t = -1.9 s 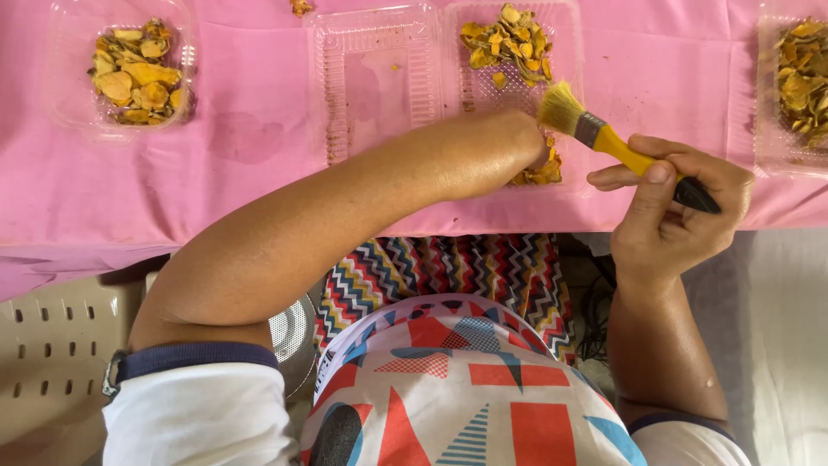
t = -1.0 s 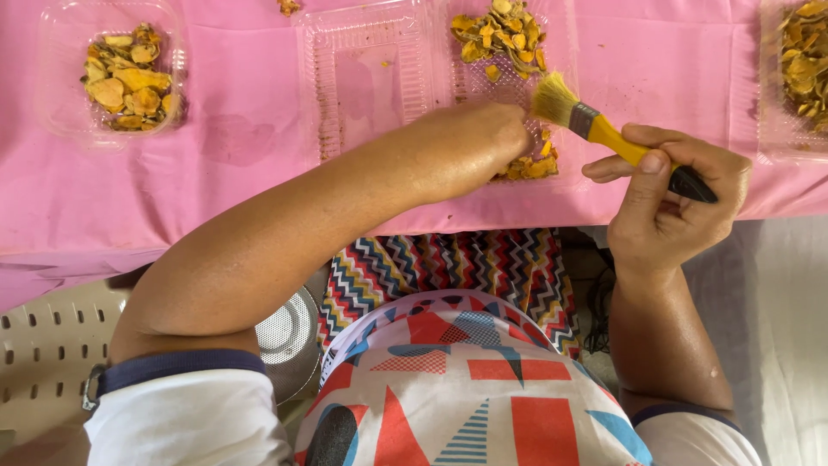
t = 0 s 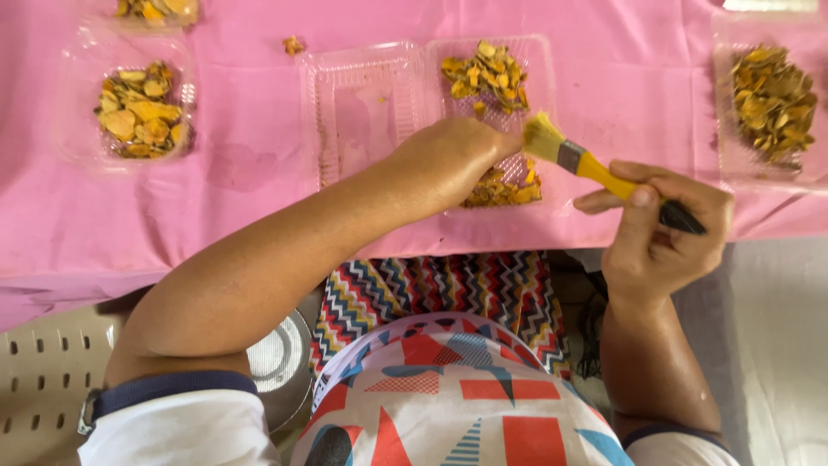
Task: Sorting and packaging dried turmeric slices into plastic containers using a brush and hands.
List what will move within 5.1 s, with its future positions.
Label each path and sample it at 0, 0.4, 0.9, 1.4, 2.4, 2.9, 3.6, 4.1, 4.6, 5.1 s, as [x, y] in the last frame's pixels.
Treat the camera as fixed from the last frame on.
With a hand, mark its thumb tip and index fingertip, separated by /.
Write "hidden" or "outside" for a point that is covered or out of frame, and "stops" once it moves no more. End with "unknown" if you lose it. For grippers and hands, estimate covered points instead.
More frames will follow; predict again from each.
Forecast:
yellow paintbrush with black handle tip: [611, 179] [605, 219] [641, 196] [640, 158] [628, 200] [620, 168] [659, 150] [679, 147] [679, 149] [682, 159]
pinch of dried turmeric slices: hidden [500, 142] [505, 139] [504, 127] [500, 114] [498, 118] [514, 126] hidden hidden hidden
left hand: [485, 167]/[524, 155] [495, 155]/[508, 108] [504, 155]/[509, 105] [505, 142]/[512, 83] [496, 127]/[501, 70] [495, 131]/[503, 79] [485, 139]/[536, 63] [488, 53]/[495, 70] [502, 118]/[502, 112] [504, 119]/[500, 140]
right hand: [648, 187]/[656, 185] [656, 224]/[662, 220] [714, 210]/[704, 200] [718, 177]/[723, 168] [691, 206]/[692, 198] [703, 199]/[710, 181] [742, 135]/[744, 126] [757, 144]/[742, 140] [759, 144]/[739, 145] [776, 158]/[744, 158]

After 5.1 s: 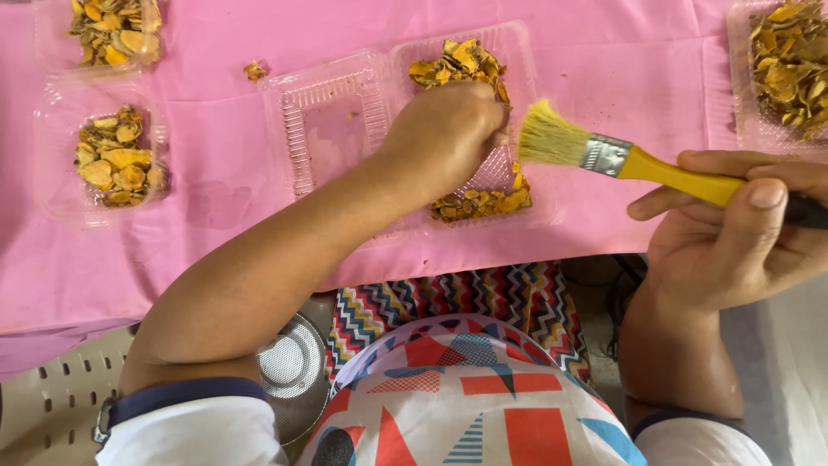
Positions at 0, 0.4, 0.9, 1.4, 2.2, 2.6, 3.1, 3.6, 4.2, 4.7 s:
yellow paintbrush with black handle tip: [670, 175] [657, 159] [611, 155] [588, 149] [590, 154] [589, 154] [590, 155] [631, 195] [578, 217] [639, 204]
dried turmeric slice: hidden hidden hidden hidden hidden hidden hidden [479, 149] [476, 141] [458, 65]
left hand: [479, 127]/[476, 151] [458, 65]/[449, 79] [483, 169]/[476, 169] [512, 200]/[512, 204] [464, 212]/[465, 212] [505, 213]/[464, 201] [465, 212]/[460, 217] [444, 156]/[491, 111] [476, 154]/[486, 79] [465, 65]/outside
right hand: [780, 179]/[747, 169] [739, 163]/[708, 156] [661, 162]/[675, 159] [632, 156]/[643, 156] [632, 161]/[644, 161] [633, 159]/[646, 161] [635, 163]/[648, 164] [709, 228]/[715, 200] [618, 247]/[620, 240] [691, 221]/[672, 221]

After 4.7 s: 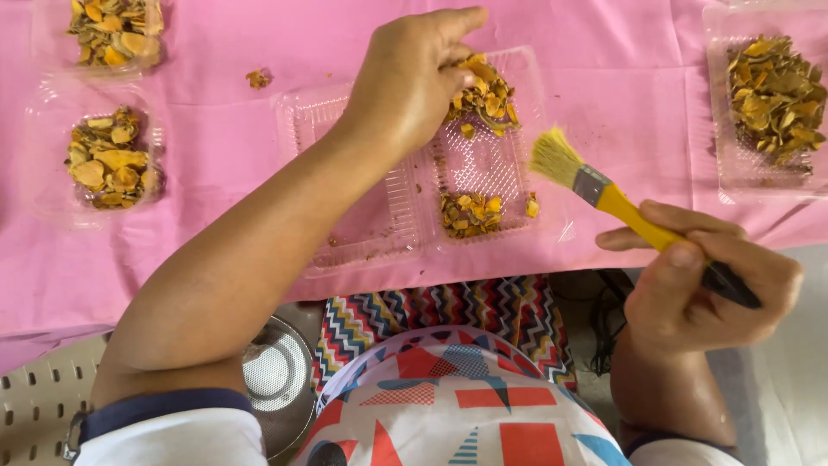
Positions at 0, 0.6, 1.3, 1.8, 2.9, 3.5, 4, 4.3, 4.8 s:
yellow paintbrush with black handle tip: [637, 220] [611, 210] [570, 185] [569, 184] [610, 198] [632, 215] [619, 202] [645, 190] [617, 196]
pinch of dried turmeric slices: hidden hidden hidden hidden [480, 182] [483, 161] [485, 162] [488, 156] [475, 145]
left hand: [471, 81]/[476, 13] [420, 102]/[497, 45] [460, 234]/[455, 214] [451, 224]/[456, 233] [463, 178]/[477, 194] [490, 176]/[495, 159] [488, 177]/[488, 163] [492, 173]/[483, 150] [475, 153]/[474, 139]
right hand: [687, 237]/[667, 237] [649, 226]/[662, 218] [598, 200]/[615, 194] [597, 198]/[613, 193] [660, 205]/[670, 199] [717, 234]/[714, 214] [699, 207]/[705, 199] [736, 200]/[723, 184] [697, 181]/[699, 184]

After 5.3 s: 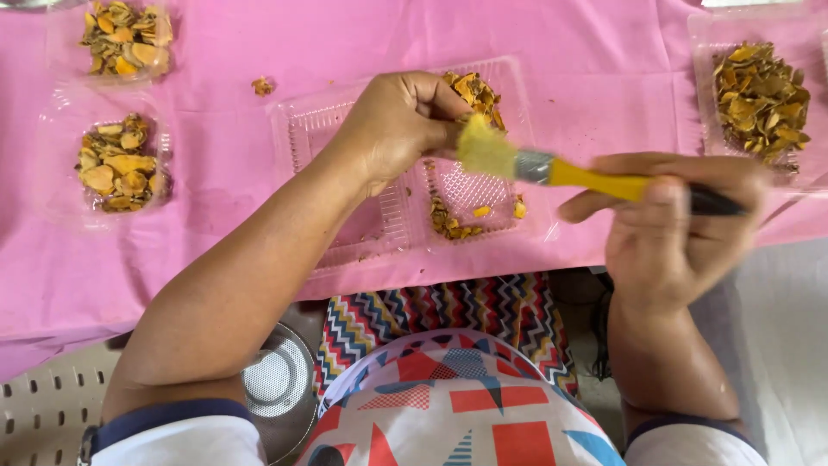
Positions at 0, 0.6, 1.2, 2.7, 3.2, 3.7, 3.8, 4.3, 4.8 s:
yellow paintbrush with black handle tip: [595, 180] [634, 199] [604, 191] [571, 191] stops
left hand: [473, 137]/[472, 115] [466, 105]/[468, 93] [470, 144]/[480, 146] [501, 225]/[502, 218] [442, 222]/[440, 229] [452, 237]/[466, 242] [449, 241]/[471, 244] [472, 237]/[476, 251] [482, 215]/[467, 208]
right hand: [664, 180]/[669, 172] [694, 200]/[699, 194] [648, 184]/[642, 186] [602, 194]/[621, 194] [603, 206]/[619, 204] [600, 207]/[620, 203] [603, 207]/[619, 207] [601, 204]/[622, 203] [603, 199]/[621, 200]

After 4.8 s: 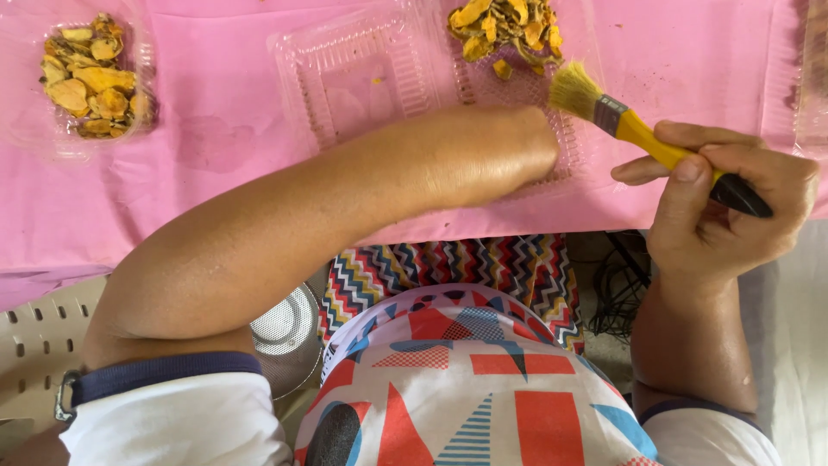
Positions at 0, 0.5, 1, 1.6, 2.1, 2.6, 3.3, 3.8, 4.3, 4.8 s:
yellow paintbrush with black handle tip: [651, 142] [653, 143] [635, 192] [689, 160] [687, 133] [694, 140] [702, 150] [690, 148] [638, 141] [617, 142]
open clear plastic clamshell container: [437, 93] [447, 62] [442, 63] [442, 63] [442, 63] [442, 63] [442, 63] [442, 63] [442, 63] [422, 80]
pinch of small turmeric pieces: hidden [497, 128] [515, 95] [510, 85] [517, 76] [502, 69] hidden hidden hidden hidden
left hand: [542, 168]/[526, 158] [453, 114]/[475, 134] [509, 122]/[531, 96] [516, 104]/[523, 75] [525, 101]/[529, 70] [513, 83]/[512, 61] [507, 14]/[498, 5] [486, 38]/[474, 35] [458, 94]/[454, 106] [440, 167]/[450, 196]
right hand: [696, 154]/[719, 157] [703, 150]/[725, 155] [705, 214]/[718, 197] [795, 168]/[749, 153] [802, 129]/[776, 121] [810, 135]/[801, 123] [799, 157]/[760, 155] [774, 156]/[759, 153] [686, 145]/[700, 149] [656, 150]/[673, 151]

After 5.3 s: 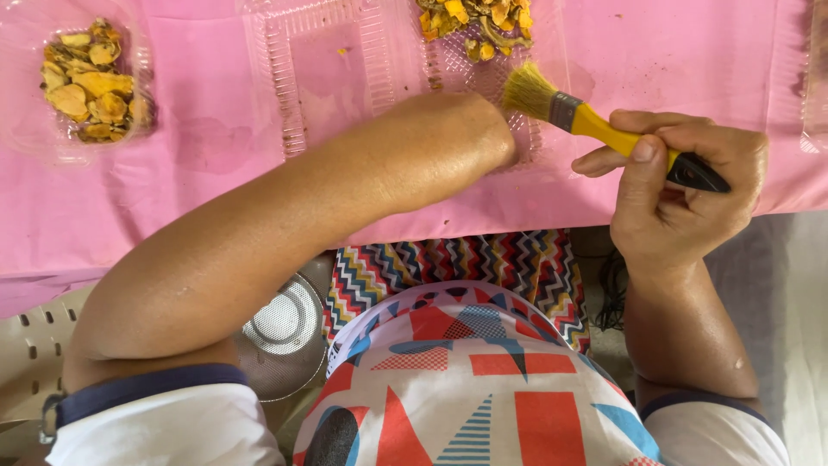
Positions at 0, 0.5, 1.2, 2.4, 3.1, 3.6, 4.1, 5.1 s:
yellow paintbrush with black handle tip: [609, 135] [603, 131] [598, 133] [730, 124] [685, 109] [670, 133] [642, 139] [640, 143]
pinch of turmeric crumbs: hidden hidden hidden [493, 79] [481, 57] hidden hidden hidden
left hand: [486, 160]/[470, 170] [450, 160]/[450, 152] [432, 155]/[440, 156] [511, 74]/[528, 64] [501, 45]/[502, 28] unknown
right hand: [648, 141]/[672, 140] [646, 137]/[670, 136] [641, 140]/[661, 140] outside/[778, 139] [797, 115]/[781, 112] [759, 144]/[766, 141] [713, 140]/[725, 137] [722, 153]/[724, 142]

